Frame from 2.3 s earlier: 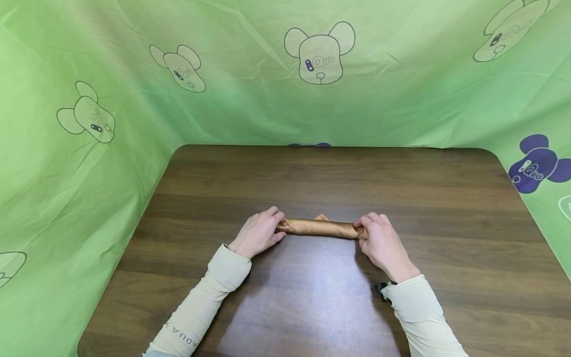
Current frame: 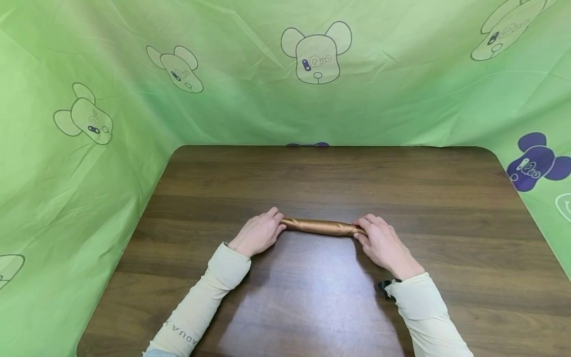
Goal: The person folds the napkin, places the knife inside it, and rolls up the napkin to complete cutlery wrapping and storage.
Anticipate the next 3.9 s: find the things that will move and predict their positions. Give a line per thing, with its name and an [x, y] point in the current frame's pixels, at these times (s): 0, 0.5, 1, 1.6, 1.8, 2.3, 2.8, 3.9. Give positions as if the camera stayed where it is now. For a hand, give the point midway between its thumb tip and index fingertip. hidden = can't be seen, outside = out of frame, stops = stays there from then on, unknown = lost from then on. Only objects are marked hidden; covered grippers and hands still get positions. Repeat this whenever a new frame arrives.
bronze satin napkin: [321, 227] [321, 226] [321, 224] [321, 221] [322, 220] [324, 216] [324, 215] hidden
left hand: [287, 227] [289, 224] [290, 216] [290, 214] [291, 213] [293, 211] [295, 210] unknown
right hand: [361, 231] [362, 229] [362, 226] [363, 221] [363, 219] [365, 213] [364, 213] unknown

